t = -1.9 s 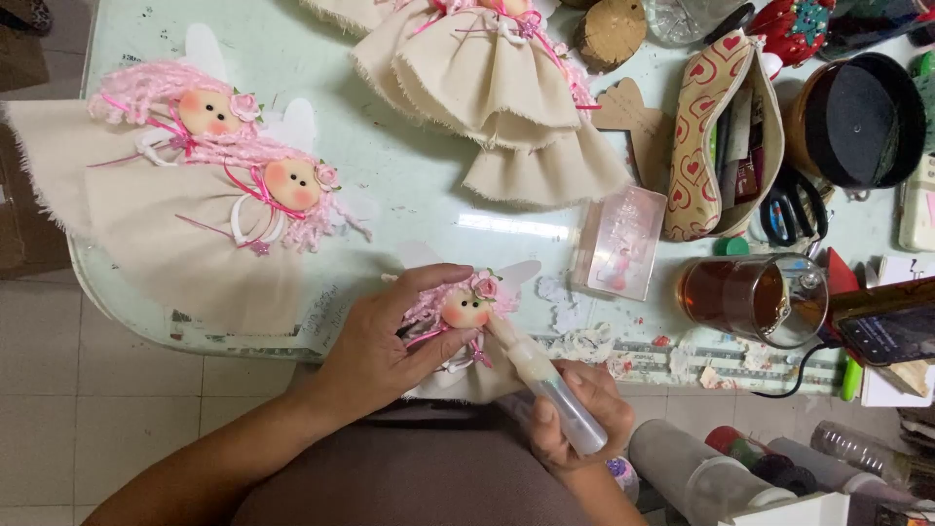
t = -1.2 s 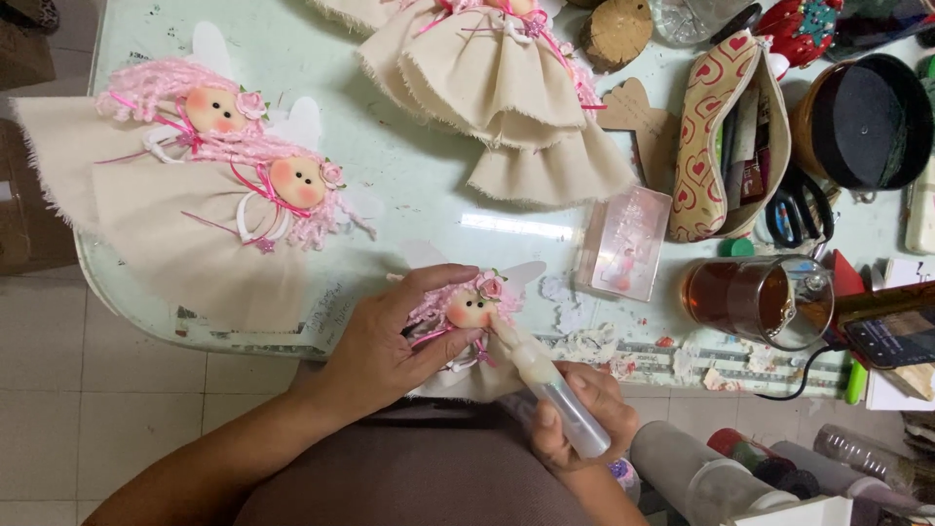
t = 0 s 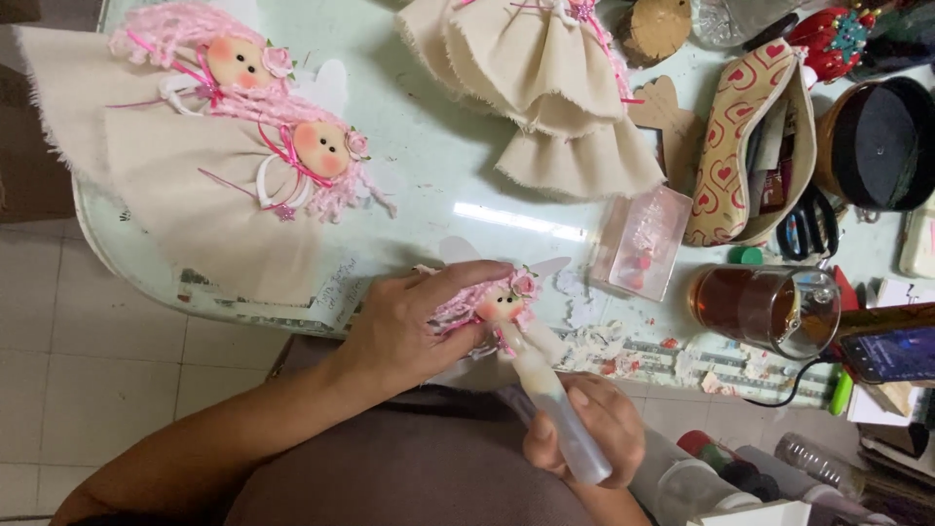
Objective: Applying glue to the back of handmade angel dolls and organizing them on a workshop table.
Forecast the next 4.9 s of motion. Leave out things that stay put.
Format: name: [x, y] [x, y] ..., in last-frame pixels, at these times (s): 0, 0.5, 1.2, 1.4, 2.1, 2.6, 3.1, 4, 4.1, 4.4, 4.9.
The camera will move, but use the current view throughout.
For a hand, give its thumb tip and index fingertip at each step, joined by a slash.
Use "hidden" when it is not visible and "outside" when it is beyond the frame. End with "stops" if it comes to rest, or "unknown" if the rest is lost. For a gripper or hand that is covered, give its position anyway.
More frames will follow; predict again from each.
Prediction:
right hand: [547, 420]/[582, 403] [542, 407]/[570, 389] [531, 408]/[568, 397] [542, 412]/[591, 416] [541, 410]/[570, 393] [546, 412]/[580, 404] [540, 403]/[569, 387] [546, 411]/[579, 394] stops

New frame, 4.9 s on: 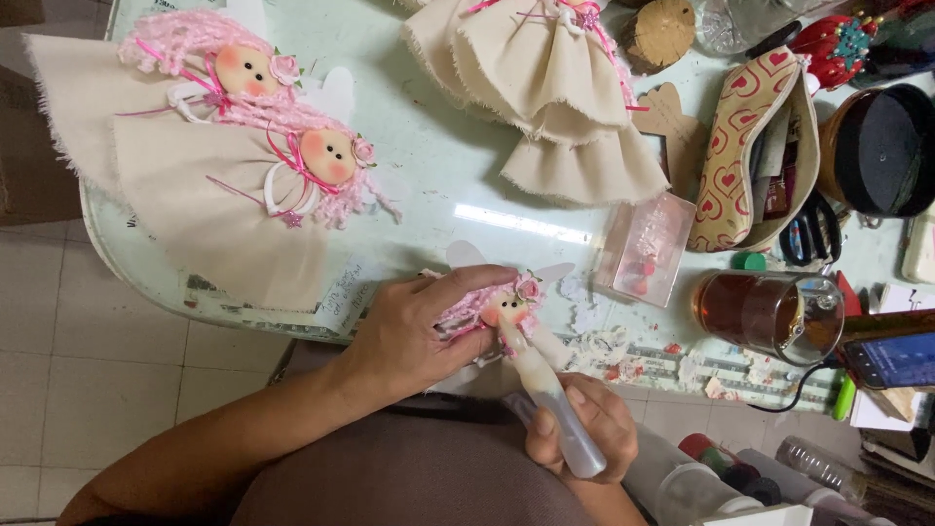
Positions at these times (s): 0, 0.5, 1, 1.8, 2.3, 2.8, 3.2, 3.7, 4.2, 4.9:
translucent glue bottle: [555, 405] [584, 361] [587, 352] [589, 380] [579, 372] [590, 386] [582, 374] [589, 390] [686, 375] [672, 363]
pink-haired angel doll: [489, 338] [491, 337] [490, 335] [491, 336] [490, 336] [491, 336] [491, 336] [492, 337] [406, 344] outside
left hand: [493, 334]/[509, 275] [496, 333]/[511, 273] [500, 331]/[511, 274] [494, 333]/[508, 274] [499, 336]/[510, 272] [494, 332]/[510, 275] [497, 333]/[510, 272] [493, 335]/[511, 275] [417, 305]/[423, 180] outside
right hand: [546, 415]/[578, 394] [585, 367]/[598, 356] [587, 355]/[597, 344] [583, 380]/[607, 377] [573, 375]/[597, 362] [583, 387]/[609, 380] [576, 373]/[599, 365] [584, 394]/[610, 383] [693, 383]/[668, 399] [697, 379]/[657, 370]

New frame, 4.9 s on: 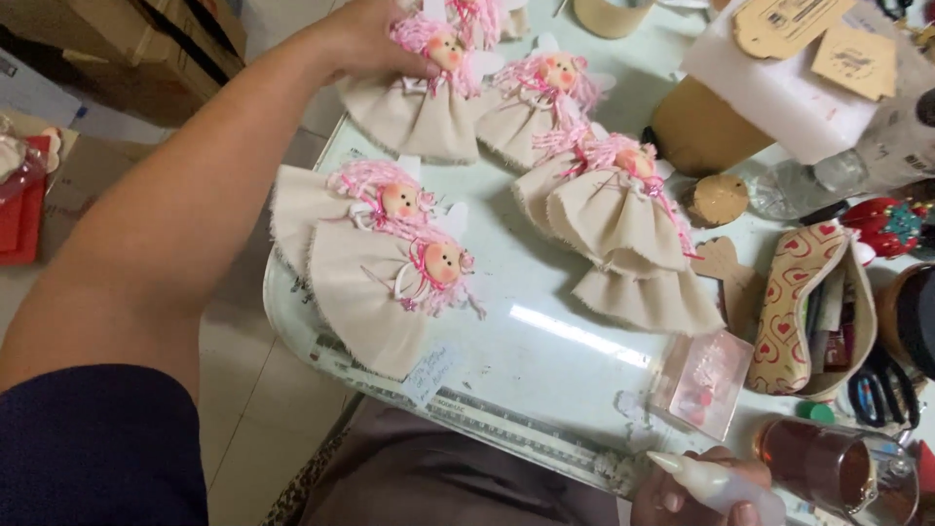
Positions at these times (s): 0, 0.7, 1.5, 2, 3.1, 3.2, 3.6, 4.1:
translucent glue bottle: [722, 487] [720, 508] outside [637, 504] [629, 498] [633, 498] [627, 492] [633, 499]
pink-haired angel doll: [424, 91] [488, 179] stops
pink-haired angel doll: [392, 285] [392, 294] [503, 442] [548, 437] stops
left hand: [439, 74]/[430, 20] [422, 296]/[430, 225] [519, 411]/[555, 372] [554, 417]/[571, 369] stops
right hand: [746, 507]/[707, 492] outside/[723, 506] outside [637, 505]/[662, 498] [629, 504]/[651, 498] [634, 502]/[655, 498] [628, 498]/[649, 487] [635, 502]/[668, 508]

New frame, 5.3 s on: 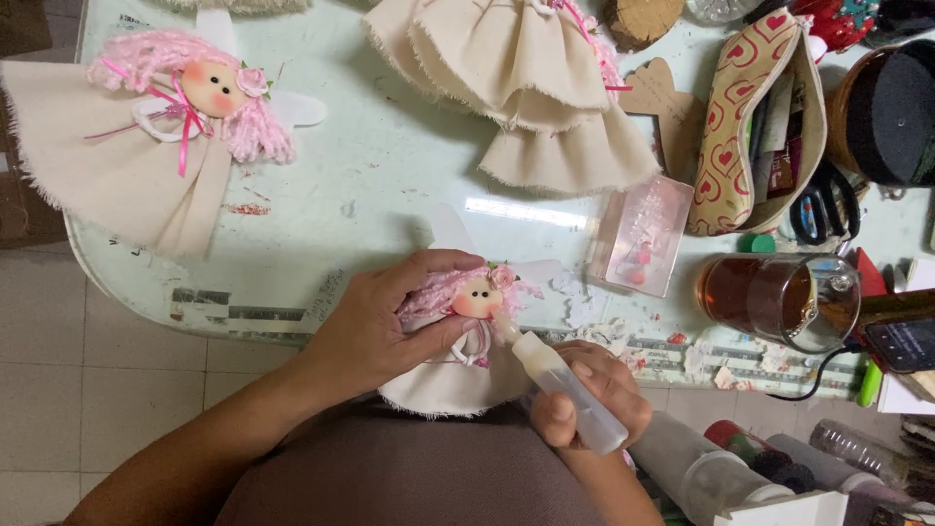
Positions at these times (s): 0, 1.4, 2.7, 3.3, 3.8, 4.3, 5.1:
translucent glue bottle: [567, 387] [569, 388] [573, 383] [578, 388] [597, 399] [549, 397] [543, 401]
left hand: [468, 325]/[478, 269] [470, 324]/[478, 270] [471, 328]/[478, 268] [460, 313]/[479, 266] [449, 292]/[469, 260] [456, 307]/[444, 297] [455, 306]/[442, 299]
right hand: [565, 396]/[602, 385] [567, 395]/[598, 384] [576, 394]/[597, 373] [577, 397]/[602, 374] [596, 412]/[624, 388] [545, 411]/[573, 392] [537, 410]/[564, 394]

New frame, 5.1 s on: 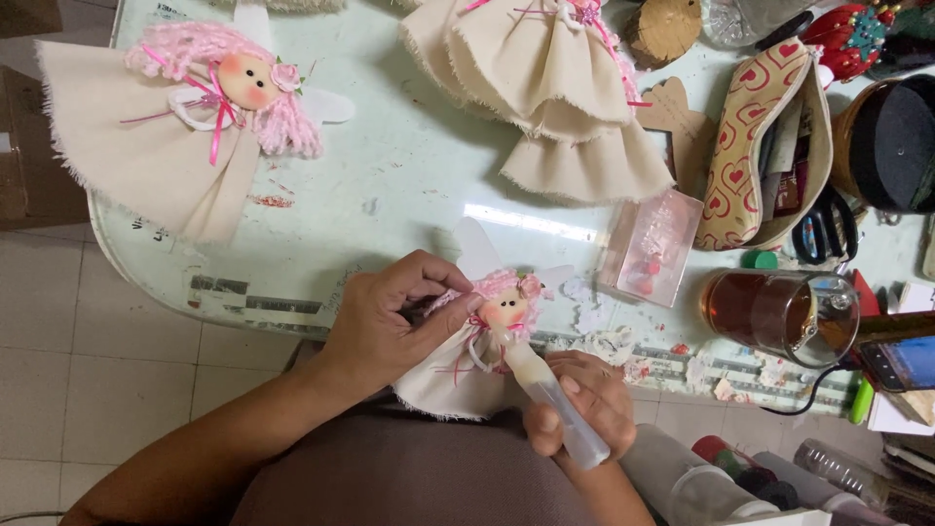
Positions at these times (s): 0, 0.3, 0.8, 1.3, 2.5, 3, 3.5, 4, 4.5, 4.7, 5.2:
translucent glue bottle: [555, 400] [566, 404] [562, 395] [567, 399] [559, 396] [566, 400] [587, 338] [589, 338] [613, 369] [619, 375] [610, 375]
right hand: [550, 409]/[576, 394] [564, 415]/[593, 404] [558, 403]/[586, 389] [560, 413]/[595, 401] [549, 409]/[587, 395] [561, 407]/[607, 403] [597, 341]/[596, 337] [600, 337]/[596, 334] [625, 374]/[626, 364] [631, 384]/[633, 369] [617, 380]/[627, 367]

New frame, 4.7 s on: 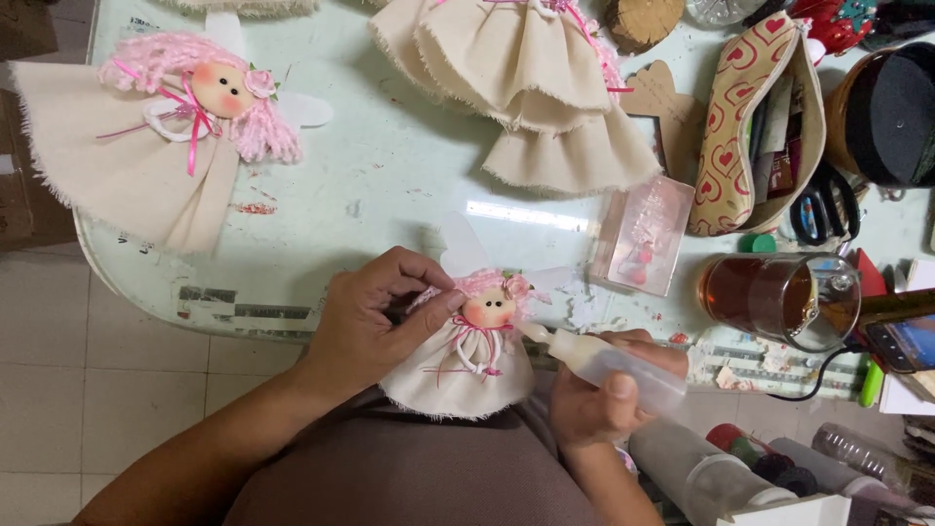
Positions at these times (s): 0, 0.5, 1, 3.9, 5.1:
translucent glue bottle: [611, 368] [603, 368] [604, 370] [549, 320] [482, 383]
pink-haired angel doll: [469, 349] [469, 349] [468, 350] outside [172, 30]
pink-haired angel doll: [158, 130] [158, 130] [158, 130] [158, 130] [377, 308]
left hand: [458, 301]/[449, 293] [458, 300]/[449, 294] [456, 299]/[450, 294] outside unknown
right hand: [622, 376]/[625, 361] [609, 373]/[620, 359] [611, 371]/[625, 361] [526, 394]/[513, 330] [447, 416]/[443, 408]

